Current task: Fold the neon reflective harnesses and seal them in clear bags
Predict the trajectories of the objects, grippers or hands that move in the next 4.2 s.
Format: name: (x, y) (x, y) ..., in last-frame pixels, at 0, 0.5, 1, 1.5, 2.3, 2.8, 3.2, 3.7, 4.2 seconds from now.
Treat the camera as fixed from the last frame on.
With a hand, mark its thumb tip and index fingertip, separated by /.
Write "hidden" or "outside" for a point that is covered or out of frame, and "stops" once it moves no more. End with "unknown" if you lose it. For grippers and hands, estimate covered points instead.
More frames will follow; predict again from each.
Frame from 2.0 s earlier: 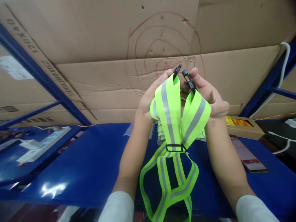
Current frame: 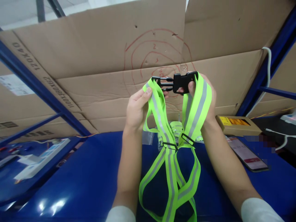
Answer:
neon reflective harness with black buckle: (173, 144) (174, 144) (174, 145) (177, 143) (174, 144) (176, 127) (164, 114) (148, 99) (130, 112)
left hand: (153, 87)/(162, 89) (151, 86)/(158, 88) (155, 87)/(160, 90) (159, 91)/(161, 97) (165, 96)/(163, 90) (161, 63)/(162, 60) (133, 60)/(155, 75) (122, 36)/(134, 44) (81, 62)/(93, 62)
right hand: (189, 81)/(188, 78) (188, 82)/(188, 78) (189, 84)/(188, 77) (182, 87)/(178, 80) (172, 94)/(170, 87) (174, 101)/(166, 86) (162, 110)/(159, 94) (162, 147)/(138, 144) (176, 163)/(161, 160)

